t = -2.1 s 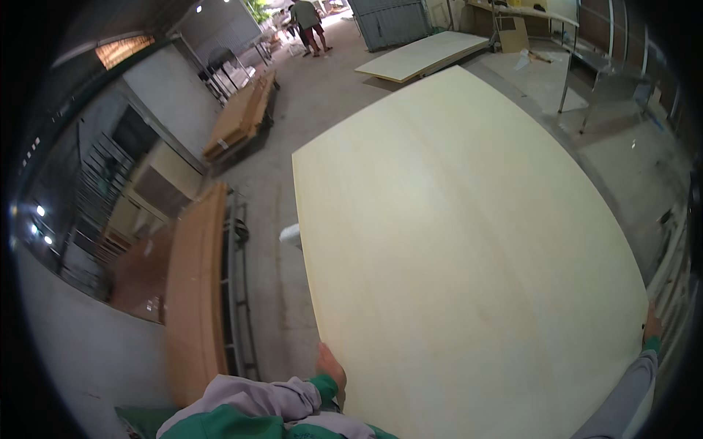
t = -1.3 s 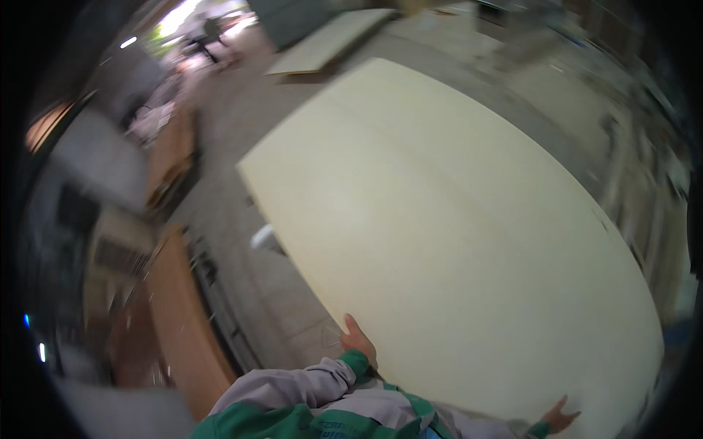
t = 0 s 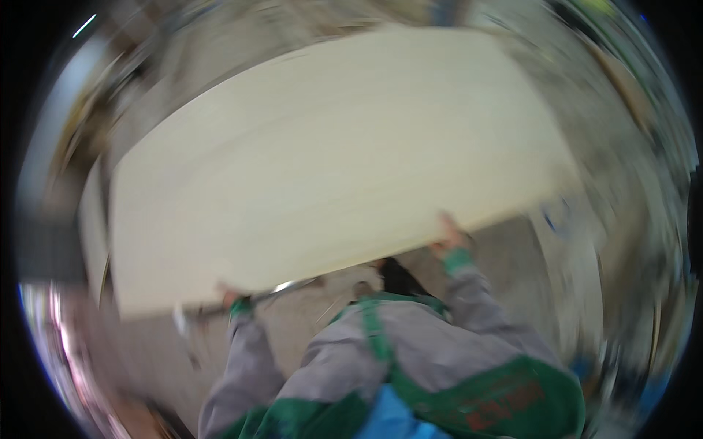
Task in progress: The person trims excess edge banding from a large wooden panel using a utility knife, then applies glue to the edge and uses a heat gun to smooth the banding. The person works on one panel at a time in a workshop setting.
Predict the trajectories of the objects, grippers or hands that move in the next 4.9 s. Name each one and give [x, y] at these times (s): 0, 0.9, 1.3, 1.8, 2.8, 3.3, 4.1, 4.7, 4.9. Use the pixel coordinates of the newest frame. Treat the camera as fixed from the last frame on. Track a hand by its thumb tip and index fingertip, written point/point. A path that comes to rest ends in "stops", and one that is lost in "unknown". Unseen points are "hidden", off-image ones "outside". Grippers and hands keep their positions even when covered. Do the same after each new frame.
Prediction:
large pale wooden panel: [330, 159] [351, 181] [367, 137] [412, 126] stops
left hand: [222, 268]/[234, 278] [258, 307]/[246, 320] [284, 273]/[261, 280] [653, 257]/[646, 259] [654, 113]/[654, 119] [621, 59]/[623, 59] [515, 47]/[504, 42] [505, 54]/[489, 44] [496, 33]/[481, 34]
right hand: [445, 215]/[436, 216] [474, 220]/[467, 234] [451, 291]/[443, 294] [525, 367]/[528, 364] [599, 194]/[599, 198] [575, 126]/[573, 128] outside [517, 1]/[514, 2] [501, 30]/[501, 32]

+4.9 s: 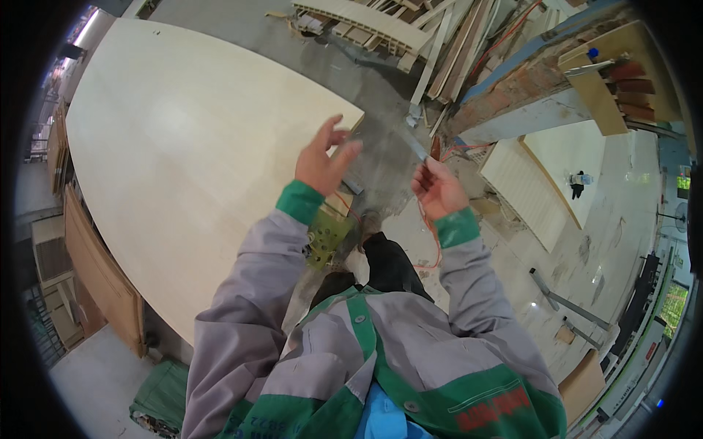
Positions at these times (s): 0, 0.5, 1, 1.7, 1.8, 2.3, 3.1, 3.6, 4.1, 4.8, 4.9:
utility knife blade: [418, 150] [361, 124] [363, 121] [306, 200] [303, 205] [274, 256] [220, 349] [227, 341] [224, 367] [212, 346] [220, 353]
left hand: [357, 146]/[339, 120] [347, 112]/[344, 114] [347, 121]/[350, 119] [297, 192]/[301, 192] [294, 194]/[297, 195] [257, 254]/[262, 253] [211, 342]/[214, 342] [215, 337]/[219, 336] [212, 360]/[216, 361] [209, 348]/[208, 347] [214, 353]/[212, 352]
right hand: [437, 161]/[432, 163] [381, 134]/[379, 125] [370, 133]/[369, 131] [323, 206]/[320, 203] [324, 207]/[319, 203] [286, 268]/[287, 265] [232, 352]/[232, 350] [235, 347]/[236, 345] [231, 368]/[230, 366] [216, 343]/[216, 343] [220, 345]/[218, 344]

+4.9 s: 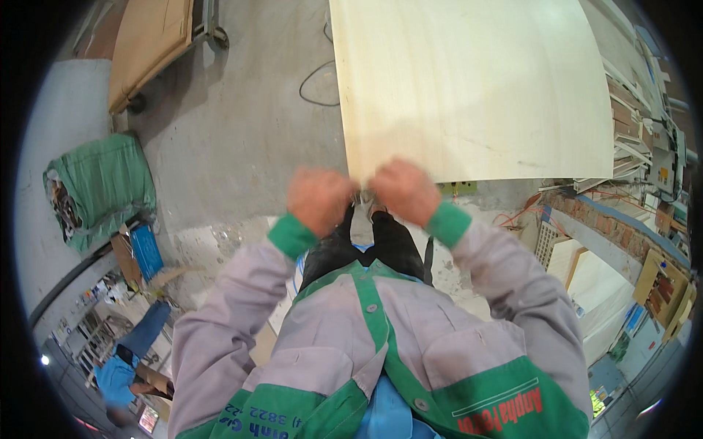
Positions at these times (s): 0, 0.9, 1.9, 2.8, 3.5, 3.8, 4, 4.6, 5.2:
utility knife blade: [362, 185] [366, 202] [425, 196] hidden hidden hidden hidden hidden hidden
left hand: [349, 177]/[351, 174] [352, 201]/[355, 197] [380, 182]/[374, 170] [388, 332]/[393, 330] [353, 303]/[350, 300] [351, 307]/[353, 303] [364, 320]/[367, 318] [374, 319]/[376, 315] [270, 371]/[272, 365]
right hand: [381, 177]/[379, 174] [380, 195]/[375, 193] [433, 212]/[430, 197] [323, 80]/[332, 63] [312, 79]/[320, 61] [304, 98]/[311, 80] [312, 90]/[320, 74] [267, 186]/[269, 176] [230, 263]/[233, 260]

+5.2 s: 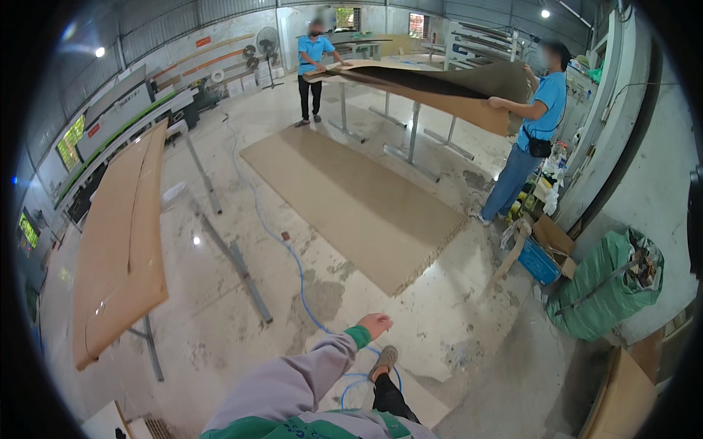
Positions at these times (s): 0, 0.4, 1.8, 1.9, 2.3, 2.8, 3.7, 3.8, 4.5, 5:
utility knife blade: hidden [484, 349] [365, 160] [367, 157] [352, 143] [342, 110] [396, 196] [393, 216] [341, 299] outside
left hand: [390, 325]/[386, 322] [359, 305]/[354, 305] [288, 215]/[284, 222] [287, 197]/[285, 204] [307, 132]/[308, 138] [342, 110]/[339, 113] [419, 161]/[415, 164] [424, 168]/[420, 172] [484, 302]/[480, 307] [548, 390]/[541, 391]
right hand: [489, 427]/[486, 427] [484, 335]/[485, 340] [364, 162]/[366, 164] [364, 159]/[367, 162] [348, 141]/[350, 145] [339, 107]/[339, 111] [394, 189]/[397, 197] [392, 208]/[396, 218] [348, 292]/[340, 292] outside

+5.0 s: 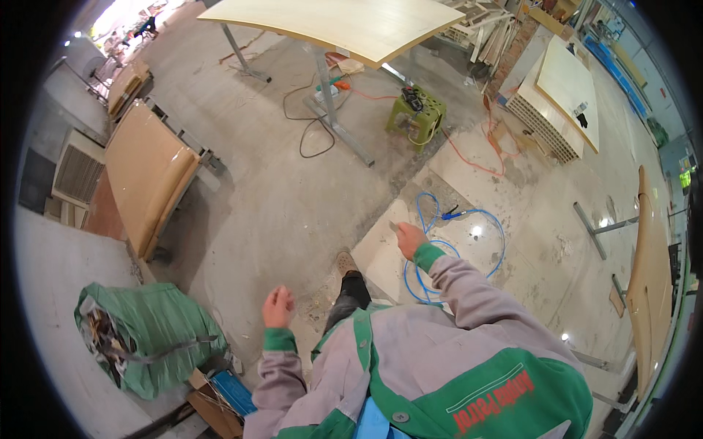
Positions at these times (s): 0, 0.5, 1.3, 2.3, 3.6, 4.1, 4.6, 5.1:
utility knife blade: [394, 227] [433, 166] [372, 80] [375, 72] [327, 58] [364, 113] [397, 84] [381, 66]
left hand: [278, 283]/[282, 283] [366, 87]/[365, 98] [365, 79]/[366, 85] [373, 62]/[375, 62] [324, 39]/[334, 38] [374, 78]/[392, 79] [364, 75]/[382, 75] [377, 58]/[386, 59]
right hand: [395, 230]/[396, 229] [427, 172]/[425, 169] [377, 84]/[375, 76] [368, 82]/[372, 79] [319, 62]/[325, 60] [353, 108]/[356, 114] [384, 87]/[392, 89] [373, 75]/[380, 72]

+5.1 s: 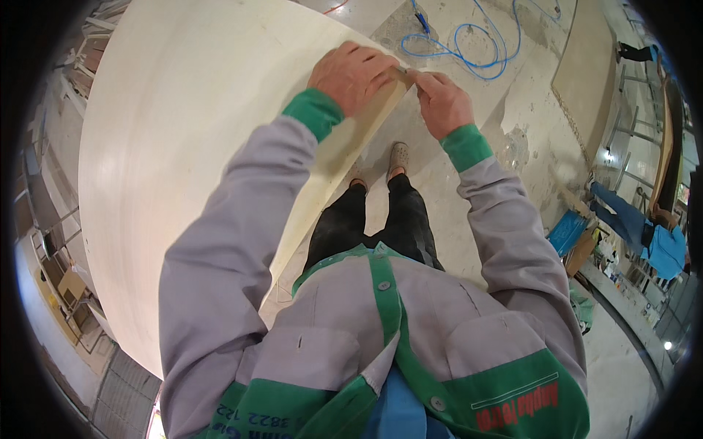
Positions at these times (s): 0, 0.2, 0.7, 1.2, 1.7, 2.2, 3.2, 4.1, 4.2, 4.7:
utility knife blade: [403, 71] [391, 92] [325, 175] [263, 297] [343, 150] [273, 267] [333, 163] [321, 184] [303, 219] [239, 342]
left hand: [387, 77]/[394, 59] [375, 95]/[377, 88] [306, 185]/[305, 179] [254, 301]/[254, 300] [331, 158]/[330, 147] [259, 270]/[260, 267] [319, 165]/[321, 163] [304, 187]/[306, 187] [288, 225]/[290, 224] [235, 349]/[235, 347]
right hand: [420, 88]/[409, 74] [408, 113]/[398, 96] [343, 188]/[336, 170] [281, 304]/[278, 299] [355, 156]/[352, 145] [284, 271]/[283, 267] [342, 170]/[340, 161] [330, 189]/[328, 181] [315, 222]/[313, 213] [248, 349]/[245, 343]

